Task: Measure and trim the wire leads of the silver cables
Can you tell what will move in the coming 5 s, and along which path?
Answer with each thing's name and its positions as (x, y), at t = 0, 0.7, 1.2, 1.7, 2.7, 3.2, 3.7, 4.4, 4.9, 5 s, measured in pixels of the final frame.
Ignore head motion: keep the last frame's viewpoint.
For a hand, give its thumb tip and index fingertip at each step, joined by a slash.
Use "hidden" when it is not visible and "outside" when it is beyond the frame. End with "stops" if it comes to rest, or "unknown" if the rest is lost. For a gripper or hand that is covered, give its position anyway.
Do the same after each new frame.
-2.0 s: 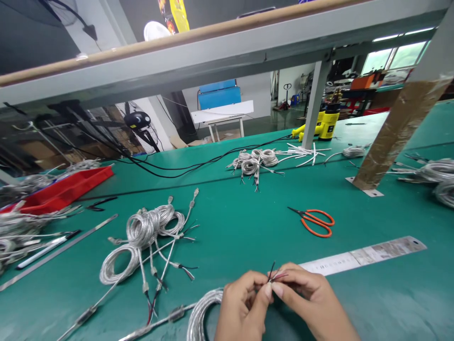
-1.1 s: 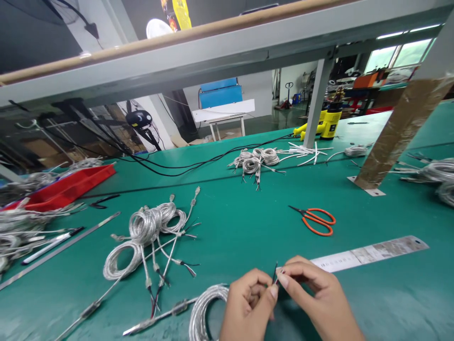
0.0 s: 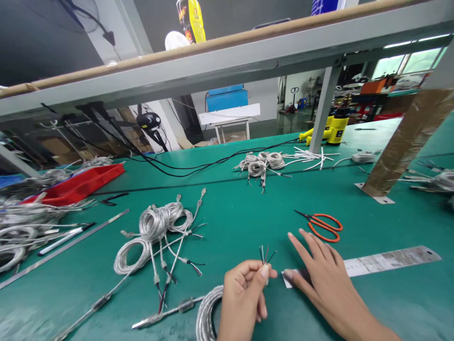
left hand: (270, 263)/(273, 273) (276, 264)/(272, 270) (277, 269)/(277, 278) (276, 280)/(282, 272) (278, 285)/(282, 291) (278, 285)/(281, 303) (272, 275)/(278, 283) (270, 277)/(277, 281) (277, 275)/(278, 280) (275, 274)/(278, 277)
right hand: (288, 270)/(286, 239) (279, 248)/(270, 222) (275, 268)/(276, 289) (281, 271)/(277, 275) (281, 275)/(280, 287) (286, 265)/(285, 271) (265, 292)/(256, 306) (262, 301)/(262, 321) (260, 311)/(265, 331) (259, 315)/(268, 334)

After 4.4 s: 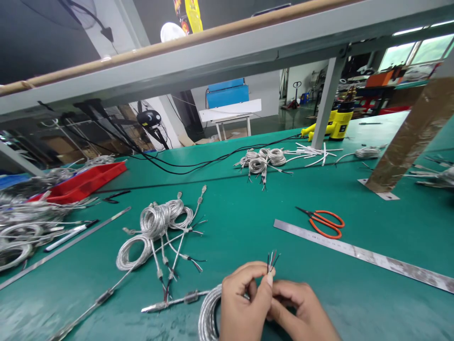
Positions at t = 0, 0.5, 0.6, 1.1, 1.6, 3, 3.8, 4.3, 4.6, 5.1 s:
left hand: (270, 274)/(276, 279) (276, 273)/(278, 277) (274, 272)/(277, 274) (272, 270)/(276, 272) (274, 273)/(277, 274) (287, 277)/(285, 288) (274, 272)/(275, 272) (272, 271)/(276, 277) (274, 273)/(276, 274) (271, 271)/(274, 273)
right hand: (261, 297)/(261, 317) (259, 307)/(264, 327) (258, 311)/(267, 330) (256, 320)/(255, 328) (257, 321)/(256, 335) (282, 268)/(279, 278) (261, 312)/(274, 309) (259, 318)/(267, 321) (256, 326)/(260, 322) (297, 243)/(290, 235)

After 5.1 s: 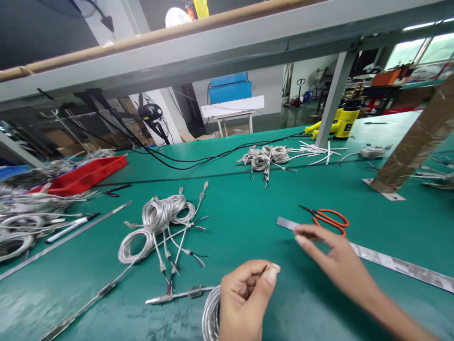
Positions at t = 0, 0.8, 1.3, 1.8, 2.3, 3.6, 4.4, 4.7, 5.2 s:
orange-handled scissors: (325, 218) (332, 221) (302, 285) (299, 290) (303, 292) (302, 287) (303, 290) stops
left hand: (278, 269)/(281, 271) (275, 266)/(279, 273) (273, 259)/(277, 266) (273, 262)/(277, 271) (275, 264)/(278, 275) (274, 265)/(279, 274) (275, 266)/(279, 277) (276, 266)/(280, 277) (278, 268)/(282, 281)
right hand: (302, 241)/(295, 232) (328, 223)/(333, 225) (279, 288)/(295, 289) (279, 296)/(305, 300) (281, 300)/(312, 303) (282, 301)/(306, 295) (282, 298)/(312, 300) (281, 297)/(313, 303) (284, 288)/(319, 297)

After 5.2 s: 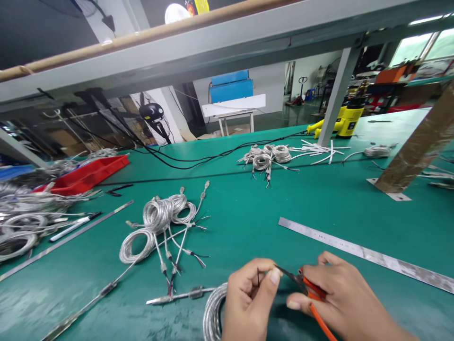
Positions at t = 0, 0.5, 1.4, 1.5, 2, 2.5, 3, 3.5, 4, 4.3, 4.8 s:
coiled silver cable: (212, 305) (213, 305) (213, 304) (214, 304) (214, 308) (219, 301) stops
orange-handled scissors: (309, 295) (312, 295) (300, 260) (304, 251) stops
left hand: (280, 271)/(284, 284) (281, 273)/(286, 285) (292, 280)/(282, 264) (295, 284)/(273, 262) (292, 266)/(294, 271) (290, 253)/(291, 266) (289, 256)/(290, 271) (293, 260)/(294, 269) (293, 262)/(292, 273) (295, 264)/(294, 277) (298, 263)/(290, 271)
right hand: (286, 291)/(322, 300) (290, 300)/(324, 299) (303, 263)/(292, 258) (296, 267)/(285, 260) (300, 253)/(294, 261) (294, 248)/(287, 254) (290, 258)/(292, 271) (291, 260)/(294, 269) (293, 259)/(295, 269) (296, 258)/(294, 265) (295, 259)/(295, 269)

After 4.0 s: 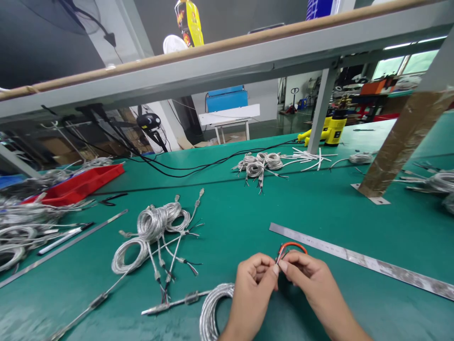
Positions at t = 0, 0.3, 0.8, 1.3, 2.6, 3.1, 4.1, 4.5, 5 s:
coiled silver cable: (210, 304) (209, 305) (210, 304) (209, 304) (209, 306) (209, 306) (209, 307) (208, 303) (200, 294)
left hand: (278, 264)/(278, 274) (280, 266)/(279, 278) (282, 264)/(276, 273) (283, 267)/(285, 277) (280, 265)/(284, 278) (278, 263)/(282, 278) (269, 257)/(269, 268) (271, 253)/(272, 266) (263, 245)/(262, 256)
right hand: (279, 261)/(281, 271) (281, 260)/(281, 267) (280, 261)/(280, 271) (280, 261)/(281, 267) (282, 254)/(279, 262) (279, 262)/(280, 268) (295, 248)/(298, 255) (304, 240)/(311, 239) (295, 226)/(308, 248)

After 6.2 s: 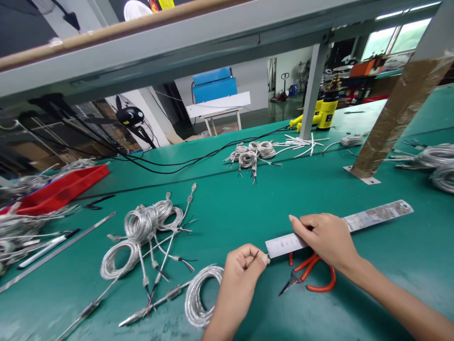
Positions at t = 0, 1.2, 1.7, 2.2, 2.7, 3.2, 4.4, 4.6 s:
wide steel ruler: (345, 225) (340, 229) (339, 225) (344, 223) (337, 223) (333, 225) (343, 225) (343, 225)
left hand: (269, 252)/(270, 266) (264, 258)/(263, 268) (263, 258)/(265, 268) (267, 255)/(271, 267) (272, 262)/(274, 275) (272, 266)/(276, 278) (267, 250)/(267, 253) (271, 254)/(275, 263)

